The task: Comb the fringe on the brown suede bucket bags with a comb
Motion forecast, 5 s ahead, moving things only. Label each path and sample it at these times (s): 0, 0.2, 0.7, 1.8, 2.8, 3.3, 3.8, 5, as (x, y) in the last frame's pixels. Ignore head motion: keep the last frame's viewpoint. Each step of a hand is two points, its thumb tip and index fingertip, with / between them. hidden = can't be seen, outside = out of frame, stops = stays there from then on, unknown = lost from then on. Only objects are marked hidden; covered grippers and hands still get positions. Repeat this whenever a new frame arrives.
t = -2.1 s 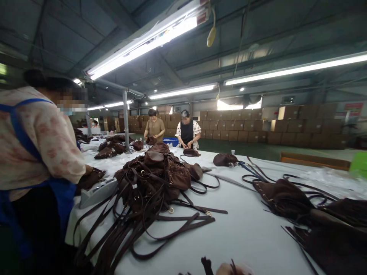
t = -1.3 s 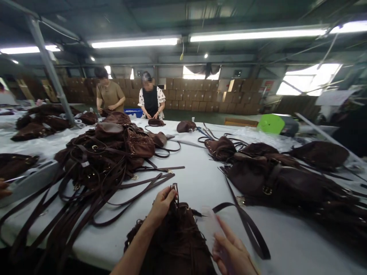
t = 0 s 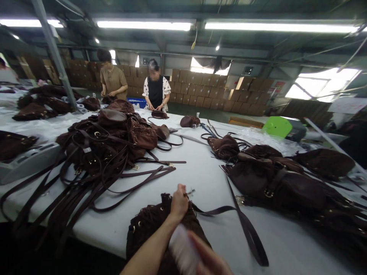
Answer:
pale lilac wide-tooth comb: (185, 251) (218, 228) (200, 229) (191, 188) (205, 211) (195, 220) (190, 212) (180, 211)
brown suede fringed bucket bag: (161, 233) (174, 234) (170, 234) (158, 215) (158, 223) (168, 230) (159, 224) (151, 219)
left hand: (182, 184)/(185, 188) (197, 193)/(197, 195) (175, 206)/(175, 193) (162, 157)/(159, 146) (190, 226)/(196, 217) (164, 199)/(168, 199) (163, 189)/(166, 193) (164, 174)/(167, 169)
right hand: (192, 250)/(191, 220) (215, 233)/(216, 213) (199, 231)/(206, 217) (182, 168)/(174, 170) (197, 197)/(196, 194) (188, 208)/(188, 210) (185, 198)/(185, 200) (175, 189)/(165, 186)

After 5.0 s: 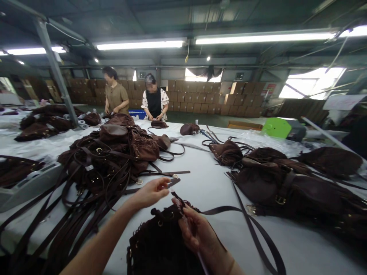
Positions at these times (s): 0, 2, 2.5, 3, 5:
pale lilac wide-tooth comb: (190, 233) (186, 259) hidden hidden (214, 274)
brown suede fringed bucket bag: (161, 244) (166, 259) (170, 271) outside outside
left hand: (169, 191)/(172, 184) (188, 218)/(188, 220) (175, 212)/(175, 214) (200, 272)/outside (189, 216)/(226, 273)
right hand: (183, 207)/(172, 204) (198, 250)/(181, 232) unknown

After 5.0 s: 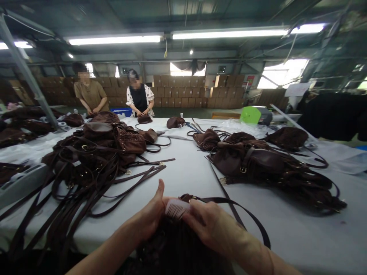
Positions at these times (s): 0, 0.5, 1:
pale lilac wide-tooth comb: (179, 209) (200, 208) (221, 207)
brown suede fringed bucket bag: (175, 243) (173, 223) (161, 184)
left hand: (163, 180)/(187, 208) (166, 180)/(168, 182) (160, 172)/(163, 172)

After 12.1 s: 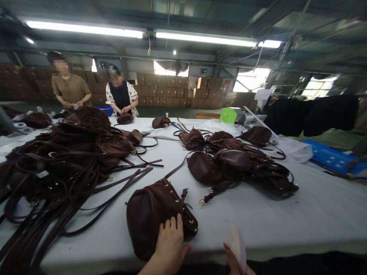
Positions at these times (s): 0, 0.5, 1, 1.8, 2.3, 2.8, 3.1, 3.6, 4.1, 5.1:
pale lilac wide-tooth comb: hidden hidden (223, 239) (196, 204) (198, 214) (189, 203) (186, 206) (170, 202) (167, 201) (160, 197)
brown suede fringed bucket bag: (159, 215) (155, 189) (163, 214) (162, 207) (162, 214) (159, 213) (165, 215) (150, 223) (146, 218) (151, 219)
left hand: (184, 242)/(179, 215) (154, 166)/(154, 167) (159, 175)/(161, 177) (177, 184)/(174, 181) (171, 217)/(167, 197) (165, 219)/(169, 208) (146, 195)/(146, 189) (123, 213)/(127, 224) (126, 199)/(129, 199) (140, 206)/(137, 215)

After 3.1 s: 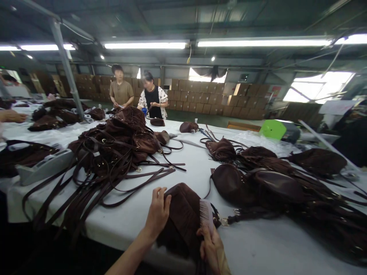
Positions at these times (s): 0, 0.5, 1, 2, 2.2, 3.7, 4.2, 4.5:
pale lilac wide-tooth comb: (206, 218) (191, 208) (188, 207) (181, 199) (173, 188) (157, 228) (187, 203) (185, 201)
brown suede fringed bucket bag: (183, 219) (168, 221) (166, 215) (169, 218) (166, 216) (176, 210) (166, 215) (166, 216)
left hand: (168, 194)/(169, 188) (147, 203)/(148, 214) (151, 191)/(153, 192) (161, 202)/(157, 209) (157, 197)/(156, 207) (168, 182)/(170, 189) (169, 204)/(164, 193) (166, 207)/(170, 205)
right hand: (203, 219)/(200, 226) (189, 210)/(190, 223) (188, 205)/(185, 220) (183, 202)/(184, 208) (176, 189)/(176, 181) (167, 221)/(163, 214) (186, 195)/(189, 189) (187, 200)/(189, 192)

